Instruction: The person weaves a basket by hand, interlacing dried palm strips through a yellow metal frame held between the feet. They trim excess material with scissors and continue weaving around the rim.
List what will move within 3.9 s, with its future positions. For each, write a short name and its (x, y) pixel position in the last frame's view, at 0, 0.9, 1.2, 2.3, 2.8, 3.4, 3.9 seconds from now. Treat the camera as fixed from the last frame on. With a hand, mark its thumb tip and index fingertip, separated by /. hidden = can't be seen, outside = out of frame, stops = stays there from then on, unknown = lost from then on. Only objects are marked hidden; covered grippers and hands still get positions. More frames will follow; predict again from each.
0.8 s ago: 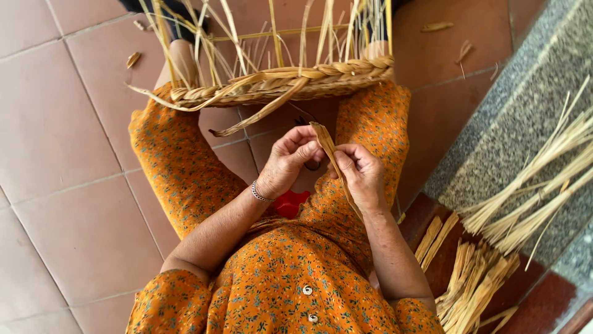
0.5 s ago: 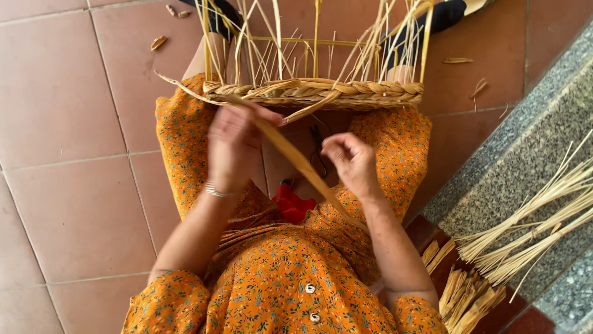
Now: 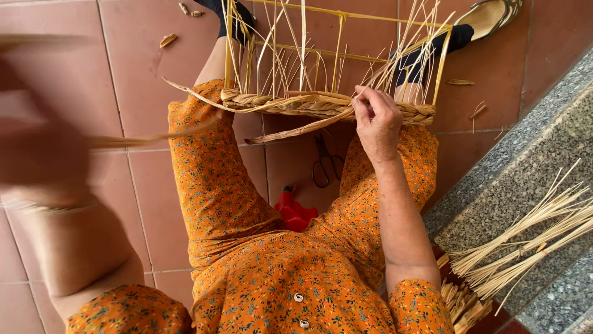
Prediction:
wide dried palm strip: (263, 152) (196, 126) (183, 118) (270, 107) (267, 111) (267, 112) (296, 116)
right hand: (353, 98)/(357, 88) (352, 103)/(351, 97) (352, 99)/(355, 93) (349, 100)/(353, 99) (343, 92)/(334, 92) (342, 88)/(345, 79) (330, 93)/(331, 93)

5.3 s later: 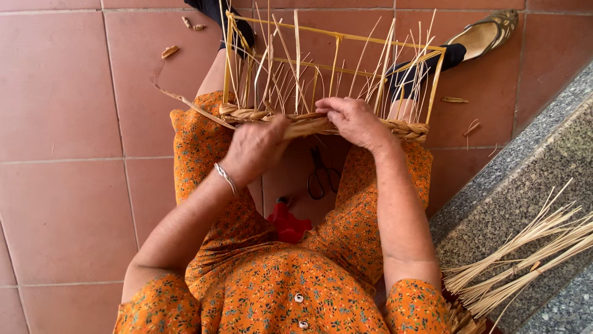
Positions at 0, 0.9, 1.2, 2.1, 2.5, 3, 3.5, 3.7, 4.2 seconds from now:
wide dried palm strip: (295, 131) (278, 84) (282, 88) (276, 88) (280, 89) (238, 108) (275, 133) (263, 132) (271, 130)
left hand: (287, 135)/(279, 132) (307, 90)/(303, 88) (307, 119)/(294, 101) (294, 118)/(293, 114) (298, 89)/(300, 93) (294, 130)/(311, 107) (264, 118)/(271, 118) (281, 135)/(284, 121) (282, 135)/(276, 131)
right hand: (326, 115)/(318, 103) (321, 111)/(322, 106) (322, 113)/(323, 108) (319, 114)/(321, 109) (319, 111)/(319, 106) (313, 110)/(317, 115) (313, 103)/(320, 106) (313, 100)/(327, 88) (319, 120)/(311, 107)

